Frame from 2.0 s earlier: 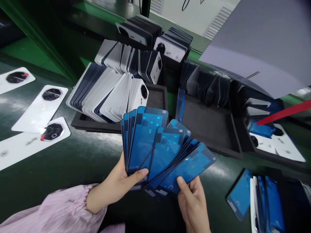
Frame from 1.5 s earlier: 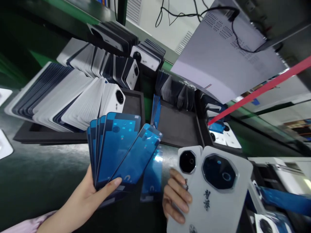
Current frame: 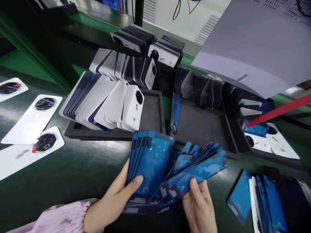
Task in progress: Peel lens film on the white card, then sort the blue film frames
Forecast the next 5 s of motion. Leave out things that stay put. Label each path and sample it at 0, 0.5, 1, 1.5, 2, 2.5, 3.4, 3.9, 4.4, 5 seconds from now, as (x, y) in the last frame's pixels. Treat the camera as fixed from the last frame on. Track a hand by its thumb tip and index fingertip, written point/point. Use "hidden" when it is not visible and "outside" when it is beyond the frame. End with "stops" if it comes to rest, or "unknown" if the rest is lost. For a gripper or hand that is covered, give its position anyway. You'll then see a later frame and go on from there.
stack of blue-filmed phone back covers: (163, 173) (151, 170) (161, 174) (162, 175) (145, 172) (164, 170) (174, 231) (160, 211) (158, 214) (163, 203)
left hand: (140, 170)/(140, 151) (134, 165)/(136, 149) (136, 172)/(141, 154) (141, 171)/(141, 149) (139, 166)/(139, 148) (132, 161)/(138, 147) outside/(159, 189) outside/(154, 193) (164, 224)/(157, 170) (161, 199)/(164, 187)
right hand: (186, 177)/(196, 161) (196, 177)/(196, 167) (177, 181)/(177, 169) (181, 181)/(180, 169) (200, 180)/(195, 168) (178, 178)/(180, 166) unknown

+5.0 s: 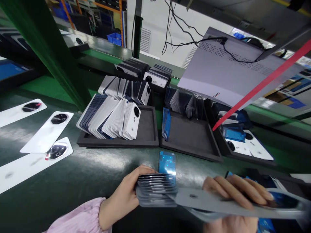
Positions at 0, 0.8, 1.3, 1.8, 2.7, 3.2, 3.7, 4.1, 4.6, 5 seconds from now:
stack of blue-filmed phone back covers: (155, 190) (156, 200) (153, 198) (149, 202) (106, 189) (108, 179) (109, 176) (109, 180) stops
single blue-filmed phone back cover: (238, 204) (239, 175) (213, 168) (202, 201) (209, 190) (205, 186) (212, 185) (222, 184) (215, 187) (211, 176)
white card with black camera lens: hidden (183, 193) (171, 181) (186, 184) (186, 184) (186, 184) (186, 184) (186, 184) (186, 184) (179, 188)
thin blue film sheet: (168, 166) (168, 166) (168, 166) (168, 166) (168, 166) (168, 166) (168, 166) (168, 174) (139, 168) (139, 174)
left hand: (154, 188)/(156, 177) (150, 197)/(159, 189) (148, 199)/(157, 188) (140, 220)/(157, 219) (108, 171)/(105, 163) (113, 167)/(100, 149) (114, 171)/(107, 150) (162, 206)/(176, 191) (152, 204)/(160, 177) (171, 185)/(175, 172)
right hand: (259, 189)/(267, 198) (262, 173)/(261, 172) (223, 162)/(224, 157) (200, 183)/(197, 182) (213, 182)/(208, 178) (211, 178)/(207, 174) (217, 176)/(215, 175) (227, 175)/(227, 176) (221, 178)/(218, 178) (219, 168)/(210, 165)

